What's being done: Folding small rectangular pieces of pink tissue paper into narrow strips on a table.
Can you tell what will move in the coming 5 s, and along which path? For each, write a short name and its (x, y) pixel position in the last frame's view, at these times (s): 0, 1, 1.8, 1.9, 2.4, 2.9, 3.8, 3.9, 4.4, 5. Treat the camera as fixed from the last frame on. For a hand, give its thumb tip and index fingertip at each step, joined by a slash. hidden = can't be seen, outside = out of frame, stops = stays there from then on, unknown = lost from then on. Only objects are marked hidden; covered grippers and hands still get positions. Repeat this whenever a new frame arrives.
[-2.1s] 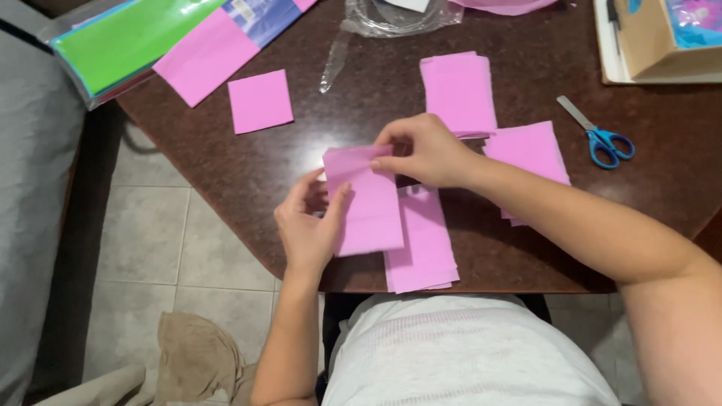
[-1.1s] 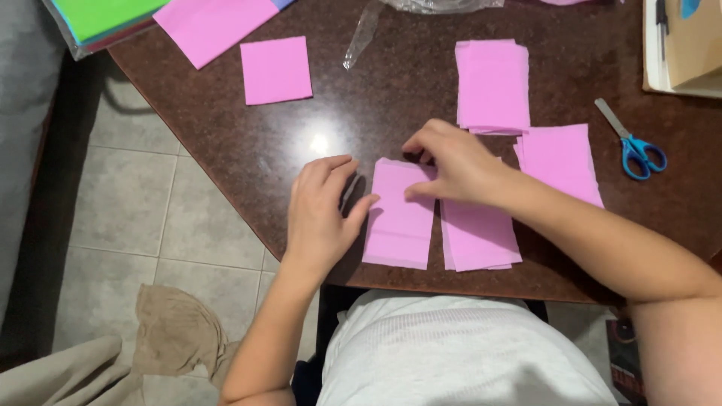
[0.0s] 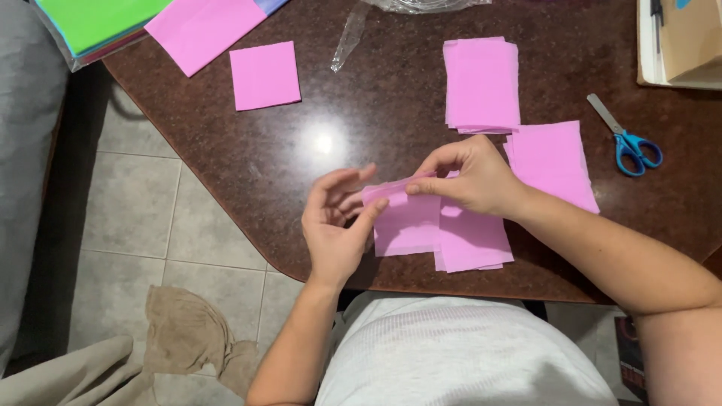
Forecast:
pink tissue paper piece: (404, 217) (403, 222) (395, 222) (395, 223) (396, 221) (398, 221) (398, 221) (398, 219) (382, 175) (373, 158)
left hand: (386, 198)/(354, 172) (393, 209)/(385, 204) (364, 211)/(354, 200) (365, 214)/(350, 194) (356, 208)/(340, 195) (398, 231)/(384, 212) (385, 200)/(379, 185) (387, 197)/(383, 188) (367, 141)/(367, 128) (350, 120)/(347, 110)
right hand: (406, 193)/(409, 182) (401, 217)/(400, 199) (407, 211)/(410, 211) (408, 214)/(409, 214) (408, 211)/(408, 212) (407, 209)/(408, 208) (399, 200)/(403, 188) (402, 198)/(407, 189) (384, 149)/(384, 120) (399, 178)/(396, 144)

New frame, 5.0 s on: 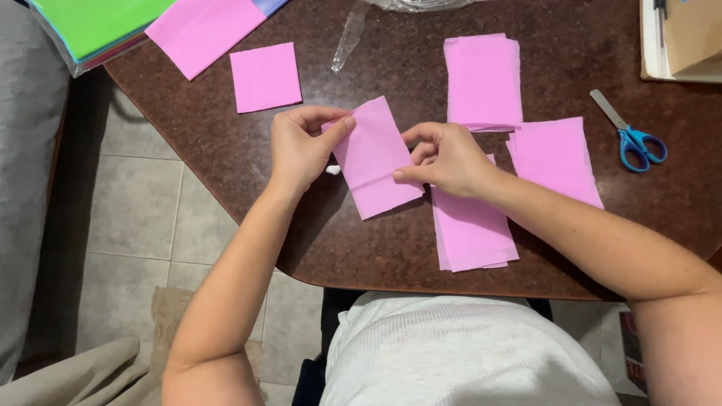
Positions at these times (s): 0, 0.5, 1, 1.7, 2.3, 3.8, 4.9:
left hand: (351, 121)/(348, 111) (345, 128)/(344, 118) (388, 189)/(396, 165) (392, 196)/(397, 161) (361, 176)/(367, 151) (380, 225)/(364, 216) (369, 171)/(381, 154)
right hand: (401, 178)/(398, 143) (405, 179)/(400, 134) (434, 134)/(420, 131) (434, 139)/(418, 135) (433, 161)/(417, 159) (399, 190)/(407, 188) (406, 192)/(406, 186)

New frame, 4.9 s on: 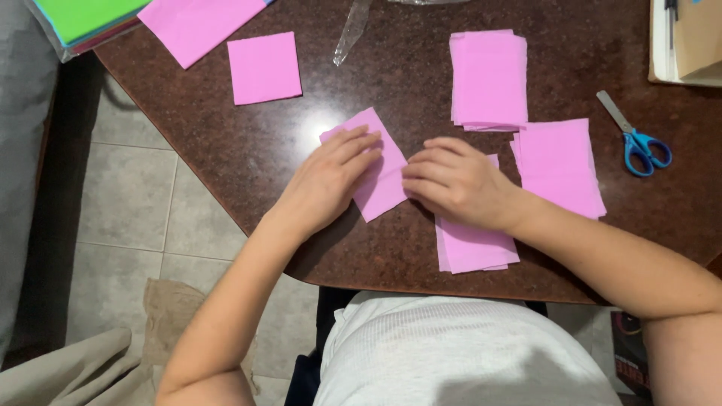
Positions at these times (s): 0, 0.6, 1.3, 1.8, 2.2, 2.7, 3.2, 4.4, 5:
pink tissue paper piece: (371, 165) (373, 176) (395, 212) stops
pink tissue sheet: hidden hidden (473, 216) (480, 218) (461, 223) (392, 212) (393, 215) (393, 208) (393, 208)
left hand: (370, 168)/(382, 151) (383, 212)/(404, 186) (371, 212)/(380, 191) (467, 272)/(455, 280) (441, 277)/(447, 272) (394, 264)/(396, 259) (398, 263)/(395, 263) (414, 271)/(394, 256) (463, 255)/(464, 243)
right hand: (408, 190)/(407, 184) (501, 114)/(501, 108) (483, 189)/(495, 184) (503, 179)/(505, 171) (483, 171)/(485, 163) (398, 164)/(400, 157) (396, 172)/(400, 165) (419, 119)/(426, 96) (488, 169)/(488, 151)

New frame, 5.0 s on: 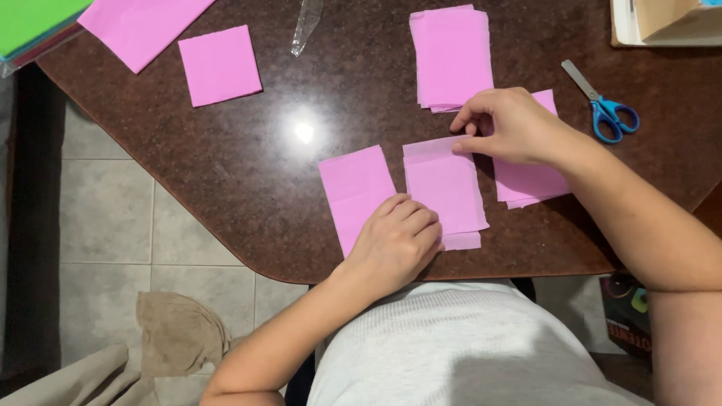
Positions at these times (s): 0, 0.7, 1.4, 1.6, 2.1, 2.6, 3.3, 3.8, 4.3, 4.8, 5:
stack of pink tissue sheets: (443, 194) (443, 194) (443, 194) (443, 194) (443, 194) (443, 194) (443, 194) (453, 201) (389, 213) (366, 205) (366, 204)
pink tissue sheet: (444, 186) (447, 184) (364, 204) (365, 204) (363, 203) (365, 201) (365, 201) (365, 201) hidden hidden hidden
left hand: (440, 240)/(439, 228) (437, 230)/(442, 224) (360, 260)/(366, 248) (363, 260)/(368, 248) (362, 258)/(368, 245) (378, 258)/(368, 245) (424, 234)/(404, 165) (456, 246)/(453, 239) (391, 280)/(397, 267) (364, 262)/(372, 246) (364, 259)/(370, 244)
right hand: (457, 151)/(456, 133) (457, 138)/(459, 129) (370, 154)/(373, 150) (370, 156)/(374, 154) (370, 155)/(373, 153) (371, 144)/(373, 129) (457, 169)/(462, 157) (469, 164)/(477, 160) (400, 161)/(403, 155) (371, 158)/(375, 153) (371, 160)/(375, 154)

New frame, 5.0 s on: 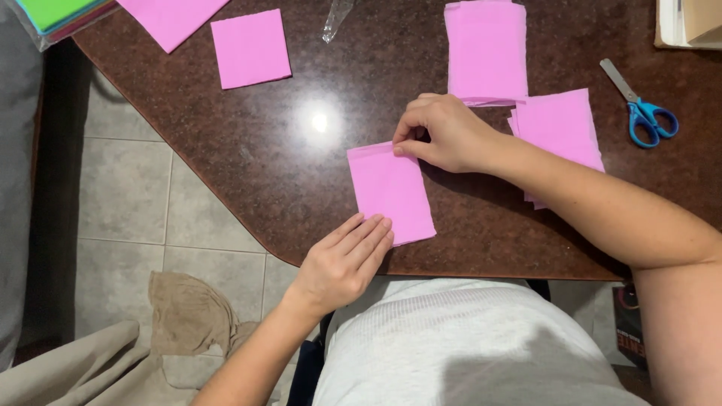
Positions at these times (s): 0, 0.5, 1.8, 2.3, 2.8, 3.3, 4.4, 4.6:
pink tissue paper piece: (390, 194) (395, 191) (454, 193) (453, 188) (448, 187) stops
left hand: (387, 249)/(393, 235) (393, 247)/(397, 233) (435, 240)/(431, 240) (423, 233)/(410, 232) (421, 233)/(409, 228) (424, 229)/(416, 229) (411, 219)/(402, 214) (411, 222)/(404, 216)
right hand: (397, 151)/(401, 145) (395, 149)/(401, 136) (468, 236)/(470, 236) (467, 229)/(472, 229) (468, 228)/(479, 224) (469, 228)/(476, 225) (465, 214)/(475, 213) (464, 216)/(477, 210)

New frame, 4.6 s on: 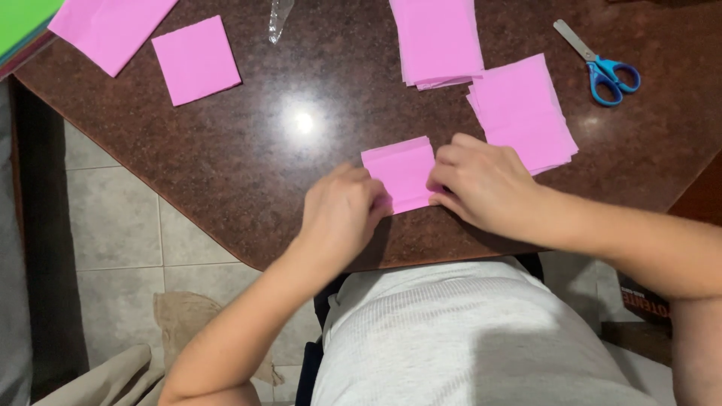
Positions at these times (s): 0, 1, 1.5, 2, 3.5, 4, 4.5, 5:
left hand: (385, 212)/(376, 207) (387, 213)/(385, 208) (382, 210)/(376, 210) (377, 193)/(373, 192) (380, 190)/(375, 196) (378, 192)/(374, 196) (374, 183)/(371, 179) (387, 194)/(394, 190)
right hand: (436, 199)/(448, 191) (435, 200)/(447, 196) (434, 196)/(440, 195) (429, 184)/(441, 182) (427, 181)/(434, 179) (431, 180)/(440, 183) (420, 174)/(438, 169) (426, 170)/(427, 157)

